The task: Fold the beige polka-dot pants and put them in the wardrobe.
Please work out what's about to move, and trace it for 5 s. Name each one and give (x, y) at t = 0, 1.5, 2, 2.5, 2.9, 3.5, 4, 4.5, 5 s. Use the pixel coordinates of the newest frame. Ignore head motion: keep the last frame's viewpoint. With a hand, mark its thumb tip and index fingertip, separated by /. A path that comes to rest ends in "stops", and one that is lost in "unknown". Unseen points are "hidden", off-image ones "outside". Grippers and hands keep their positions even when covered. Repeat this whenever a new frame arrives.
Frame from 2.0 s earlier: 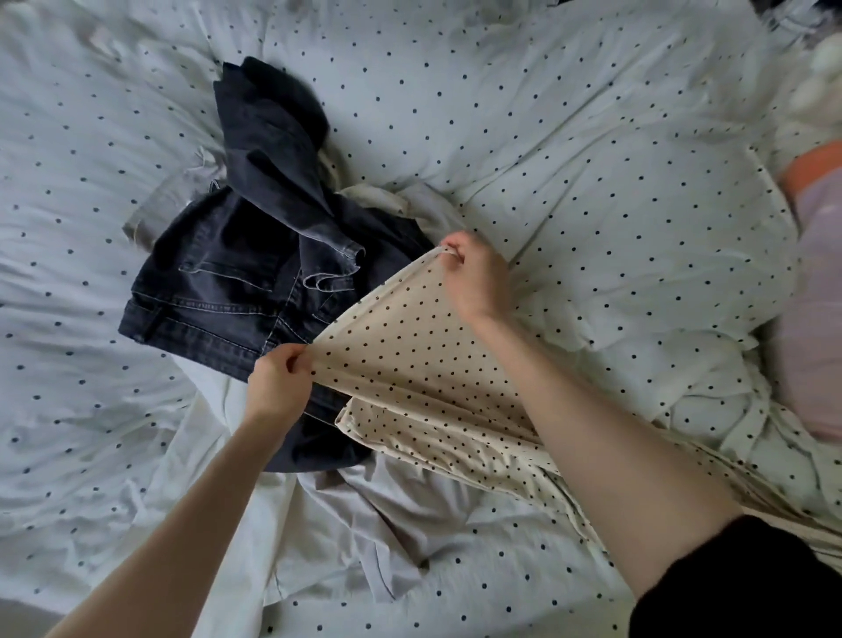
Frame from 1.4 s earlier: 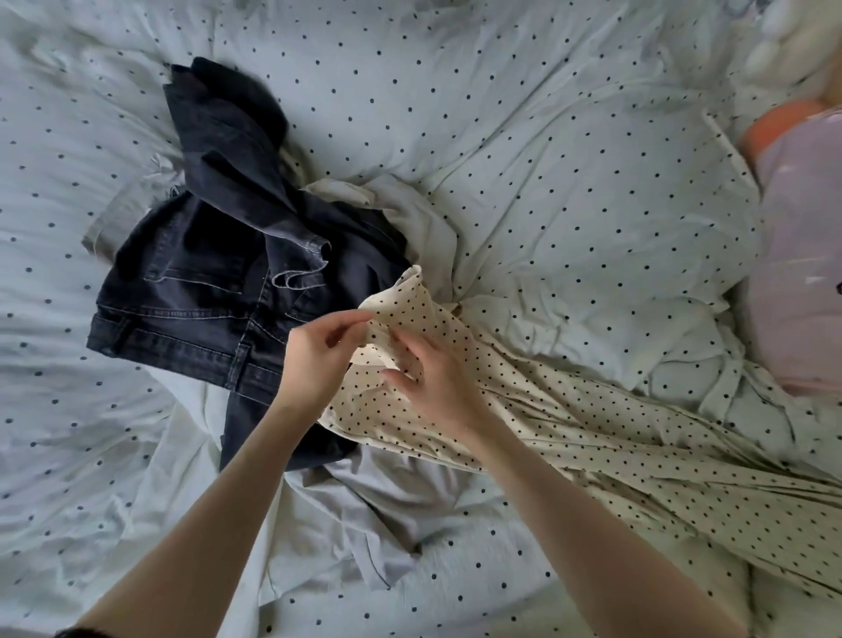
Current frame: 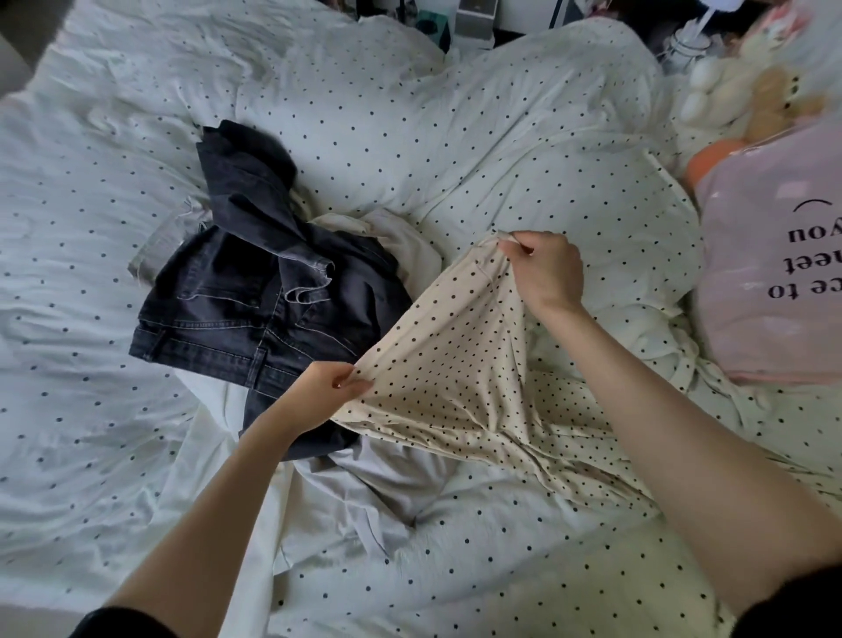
beige polka-dot pants: (507, 408) (512, 421) (533, 423) (556, 434) (586, 444) (590, 437) (660, 456) (691, 465) (603, 436)
left hand: (370, 384)/(354, 396) (339, 401)/(323, 393) (321, 402)/(310, 372) (535, 422)/(560, 407) (566, 411)/(563, 407) (647, 485)/(640, 446) (837, 544)/outside (831, 549)/(840, 515) (713, 463)/(716, 462)
right hand: (508, 238)/(522, 266) (387, 438)/(388, 410) (433, 460)/(430, 430) (666, 446)/(655, 434) (696, 439)/(692, 441) (733, 529)/(726, 508) outside outside (722, 488)/(708, 472)

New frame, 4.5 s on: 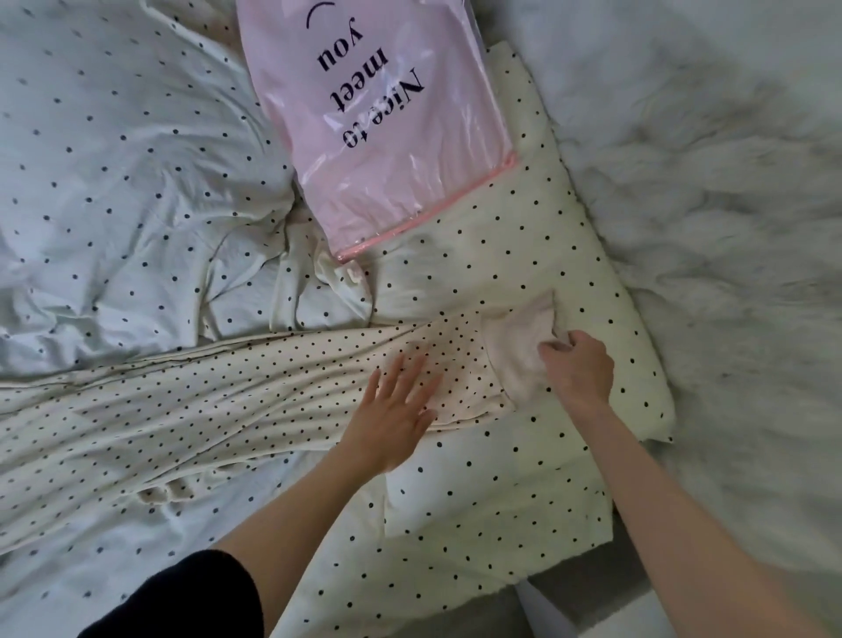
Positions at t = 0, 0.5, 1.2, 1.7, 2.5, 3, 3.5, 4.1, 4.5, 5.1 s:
beige polka-dot pants: (243, 405) (55, 452) (122, 437) (107, 436) outside outside outside outside outside (101, 443)
left hand: (430, 405)/(435, 363) (270, 388)/(267, 387) (299, 413)/(292, 377) (274, 423)/(260, 386) (8, 452)/(20, 421) (158, 458)/(145, 420) outside/(7, 432) outside (46, 499)/(26, 451) (157, 461)/(179, 433)
right hand: (551, 346)/(557, 360) (254, 424)/(248, 408) (345, 393)/(345, 399) (328, 400)/(336, 394) (62, 430)/(64, 420) (211, 423)/(222, 421) (36, 448)/(43, 448) (58, 461)/(71, 460) (100, 452)/(100, 438) (174, 429)/(175, 417)

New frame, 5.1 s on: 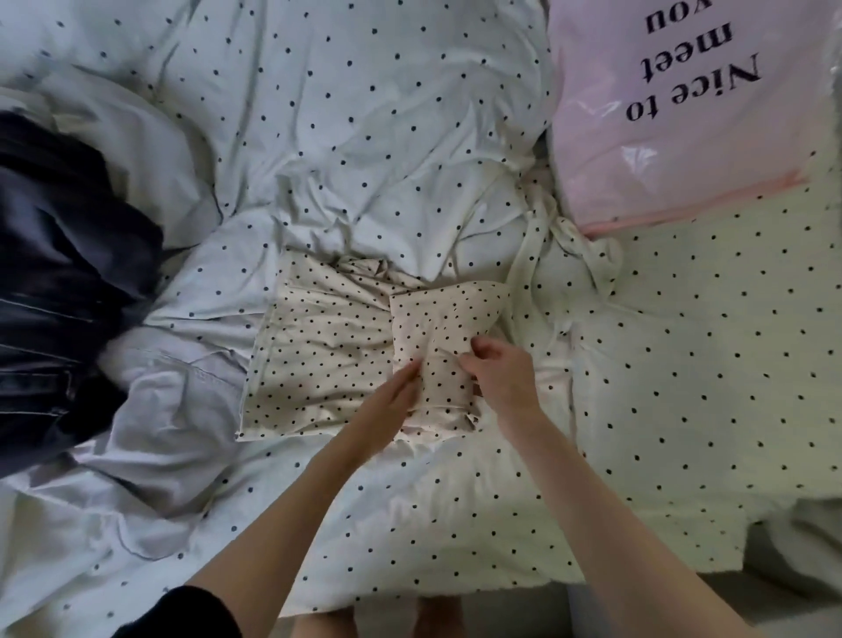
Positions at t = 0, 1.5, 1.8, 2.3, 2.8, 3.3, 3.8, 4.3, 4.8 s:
beige polka-dot pants: (375, 349) (314, 330) (314, 330) (305, 341) (323, 358) (311, 355) outside hidden hidden
left hand: (417, 379)/(422, 357) (363, 401)/(311, 343) (381, 384)/(317, 351) (331, 385)/(290, 342) (320, 424)/(310, 384) (304, 397)/(290, 347) outside unknown
right hand: (454, 356)/(453, 346) (383, 351)/(362, 347) (402, 345)/(354, 314) (352, 346)/(301, 320) (390, 378)/(363, 353) (368, 337)/(327, 333) (35, 490)/outside unknown

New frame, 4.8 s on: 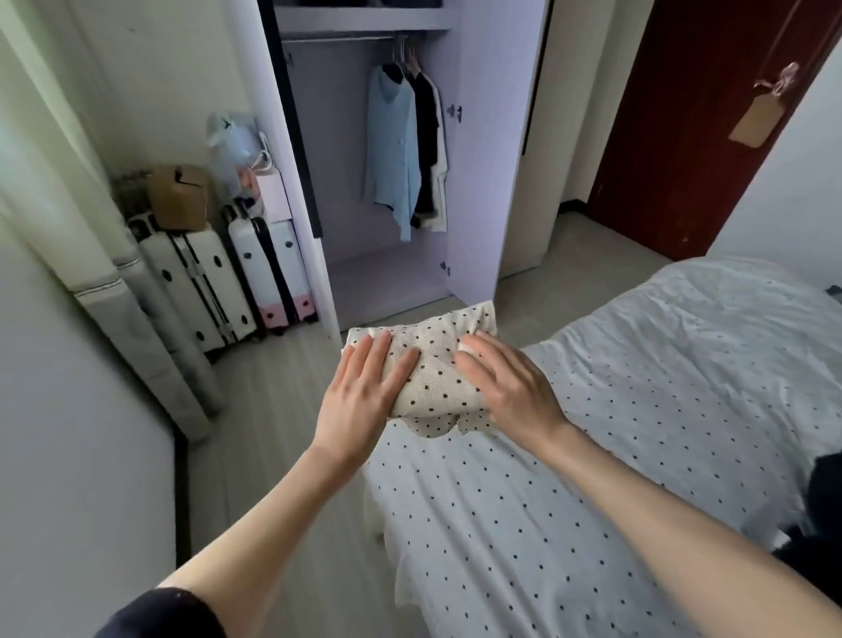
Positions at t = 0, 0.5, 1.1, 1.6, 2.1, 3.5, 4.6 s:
beige polka-dot pants: (429, 371) (328, 215) (347, 126) (414, 47) outside outside outside
left hand: (384, 398)/(409, 349) (306, 248)/(331, 218) (340, 152)/(361, 132) (391, 72)/(409, 50) outside (345, 3)/outside (459, 46)/(467, 38)
right hand: (498, 364)/(467, 357) (389, 233)/(369, 222) (400, 146)/(388, 135) (453, 74)/(437, 55) outside (367, 3)/outside (479, 56)/(484, 51)

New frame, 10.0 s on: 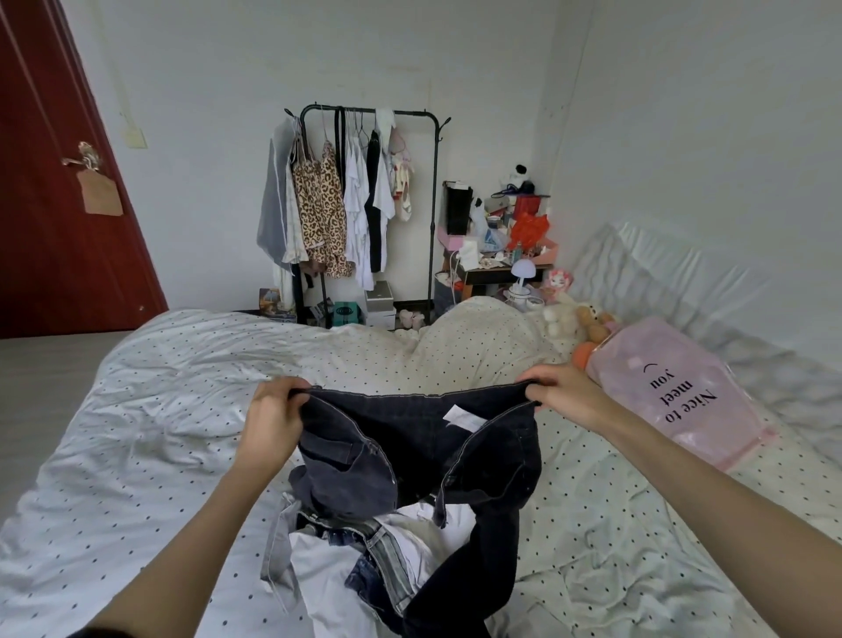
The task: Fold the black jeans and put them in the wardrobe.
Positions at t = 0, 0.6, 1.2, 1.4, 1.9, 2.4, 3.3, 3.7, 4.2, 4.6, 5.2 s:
black jeans: (441, 480) (430, 462) (454, 243) (495, 113) (432, 299) (471, 448) (826, 564) (813, 567) (817, 532) (730, 524) (736, 516)
left hand: (296, 392)/(304, 386) (299, 359)/(309, 345) outside outside (264, 59)/(270, 59) (361, 288)/(367, 285) (752, 403)/(749, 399) (756, 419)/(750, 415) (789, 429)/(782, 420) (782, 523)/(756, 500) (803, 537)/(787, 519)
right hand: (524, 392)/(509, 391) (525, 348)/(521, 345) outside outside (615, 73)/(611, 90) (630, 324)/(627, 329) outside outside outside (837, 531)/(821, 503) (834, 545)/(833, 537)

